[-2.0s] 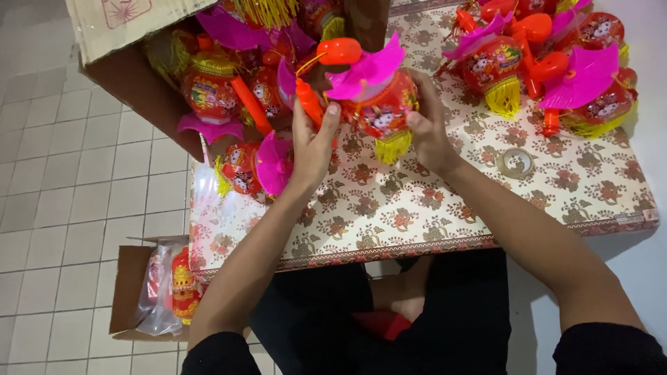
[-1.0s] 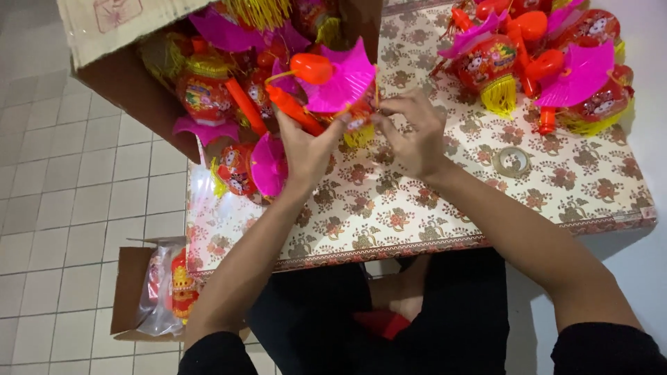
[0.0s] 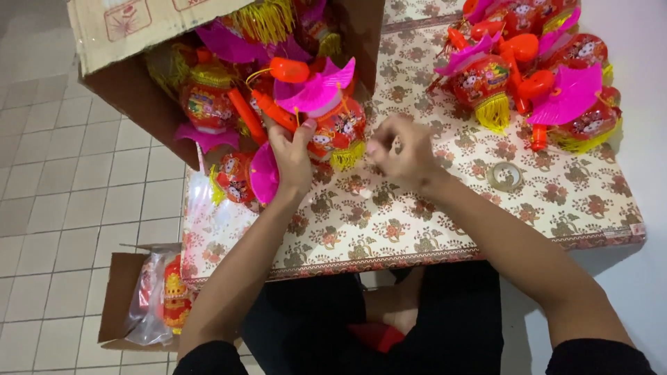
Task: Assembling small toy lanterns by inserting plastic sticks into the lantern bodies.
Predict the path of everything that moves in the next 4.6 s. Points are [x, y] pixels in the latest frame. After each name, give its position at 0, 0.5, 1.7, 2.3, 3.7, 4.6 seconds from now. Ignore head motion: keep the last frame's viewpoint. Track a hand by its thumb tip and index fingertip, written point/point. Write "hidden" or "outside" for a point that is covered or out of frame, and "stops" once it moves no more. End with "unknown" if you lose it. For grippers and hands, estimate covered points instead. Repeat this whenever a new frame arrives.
red toy lantern with pink canopy and attached handle: [331, 117] [333, 119] [325, 115] [329, 110] [335, 101] [337, 100]
left hand: [310, 134]/[278, 113] [312, 129]/[288, 97] [289, 120]/[276, 99] [305, 138]/[280, 118] [339, 127]/[302, 110] [332, 127]/[292, 107]
right hand: [366, 144]/[375, 145] [381, 120]/[386, 100] [368, 128]/[367, 141] [351, 134]/[361, 145] [372, 125]/[392, 79] [368, 123]/[374, 136]

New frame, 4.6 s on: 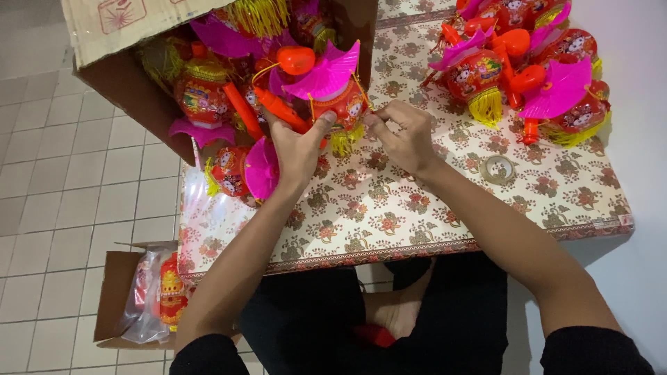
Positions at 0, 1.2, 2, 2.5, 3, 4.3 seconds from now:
red toy lantern with pink canopy and attached handle: [333, 94] [340, 97] [335, 96] [355, 100] [342, 93] [326, 82]
left hand: [329, 122]/[289, 101] [345, 121]/[295, 88] [337, 125]/[298, 103] [343, 126]/[306, 90] [330, 117]/[299, 105] [326, 114]/[283, 107]
right hand: [365, 116]/[371, 129] [367, 118]/[375, 104] [364, 125]/[381, 95] [384, 114]/[379, 85] [370, 117]/[377, 116] [349, 155]/[351, 168]

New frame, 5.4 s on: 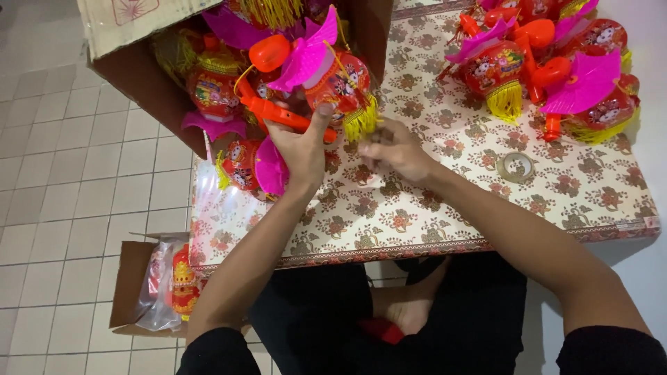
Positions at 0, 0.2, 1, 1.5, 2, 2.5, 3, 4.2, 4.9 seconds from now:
red toy lantern with pink canopy and attached handle: [331, 77] [346, 87] [352, 86] [312, 120] [376, 112] [393, 91] [418, 76] outside outside
left hand: [329, 104]/[291, 106] [356, 114]/[304, 107] [325, 118]/[290, 99] [290, 120]/[281, 96] [333, 115]/[321, 82] [325, 100]/[323, 74] [339, 107]/[317, 68] [643, 32]/[605, 61] [503, 109]/[494, 95]
right hand: [360, 149]/[356, 145] [358, 135]/[362, 139] [377, 136]/[367, 137] [362, 138]/[365, 97] [383, 132]/[377, 78] [429, 100]/[413, 80] [408, 95]/[431, 59] outside [517, 108]/[529, 90]

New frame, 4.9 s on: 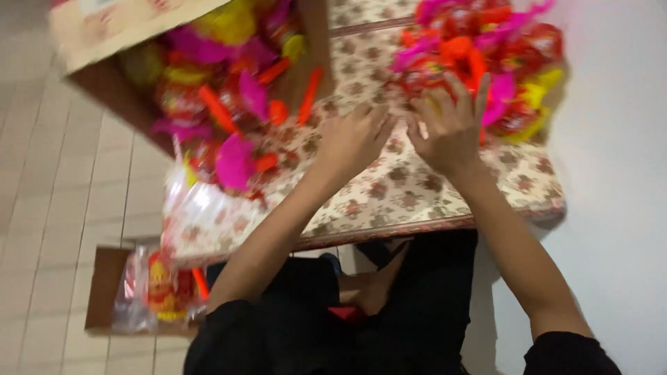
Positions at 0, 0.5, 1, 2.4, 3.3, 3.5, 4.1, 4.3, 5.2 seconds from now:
red toy lantern with pink canopy and yellow tassel: [222, 162] [258, 152] [293, 185] [359, 140] [369, 127] [365, 119] [350, 104] [347, 94] [341, 91]
orange-red plastic handle stick: hidden hidden [262, 160] [297, 143] [299, 137] [304, 149] [303, 150] [308, 159] [313, 151]
left hand: [392, 121]/[387, 110] [261, 169]/[245, 131] [260, 186]/[267, 171] [302, 154]/[292, 147] [308, 142]/[304, 141] [310, 157]/[305, 156] [313, 157]/[309, 139] [321, 166]/[315, 155] [319, 158]/[313, 148]
right hand: [409, 118]/[415, 103] [308, 169]/[306, 143] [321, 164]/[312, 147] [360, 119]/[346, 99] [364, 111]/[357, 100] [370, 108]/[358, 108] [356, 108]/[344, 103] [354, 94]/[350, 76] [323, 152]/[330, 144]

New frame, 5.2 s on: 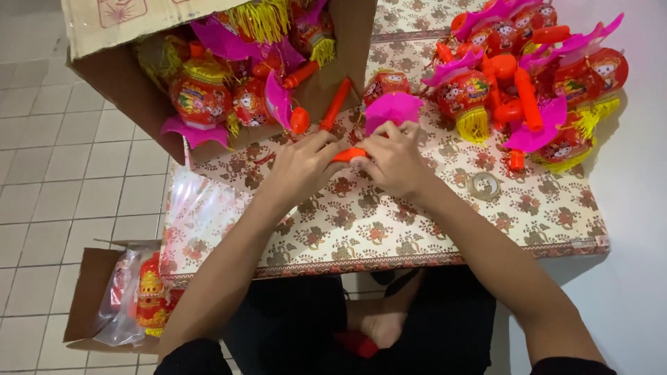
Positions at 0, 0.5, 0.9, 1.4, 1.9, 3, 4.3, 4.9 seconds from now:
left hand: [347, 165]/[343, 153] [347, 172]/[342, 152] [343, 159]/[343, 146] [342, 157]/[342, 148] [345, 158]/[343, 149] [343, 156]/[340, 158] [349, 162]/[357, 145] [354, 162]/[360, 139]
right hand: [353, 159]/[360, 151] [351, 164]/[356, 149] [354, 158]/[360, 142] [355, 160]/[361, 147] [357, 162]/[364, 146] [365, 153]/[372, 148] [355, 171]/[349, 160] [360, 157]/[363, 153]

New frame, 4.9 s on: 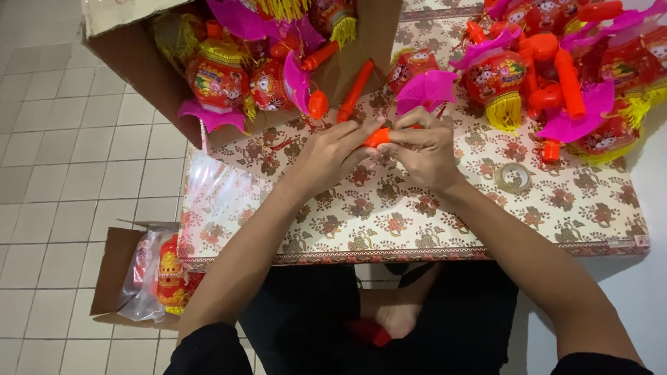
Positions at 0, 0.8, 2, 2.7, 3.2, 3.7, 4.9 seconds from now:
orange-red plastic handle stick: [367, 140] [357, 133] [341, 118] [345, 126] [351, 132] [358, 134] [360, 135]
left hand: [373, 150]/[380, 125] [367, 139]/[372, 118] [331, 107]/[335, 79] [355, 141]/[360, 121] [364, 139]/[367, 119] [365, 140]/[371, 120] [364, 149]/[360, 130]
right hand: [379, 145]/[382, 140] [406, 114]/[406, 122] [375, 146]/[381, 139] [389, 136]/[390, 133] [394, 122]/[377, 118] [380, 138]/[378, 127] [380, 133]/[379, 120]

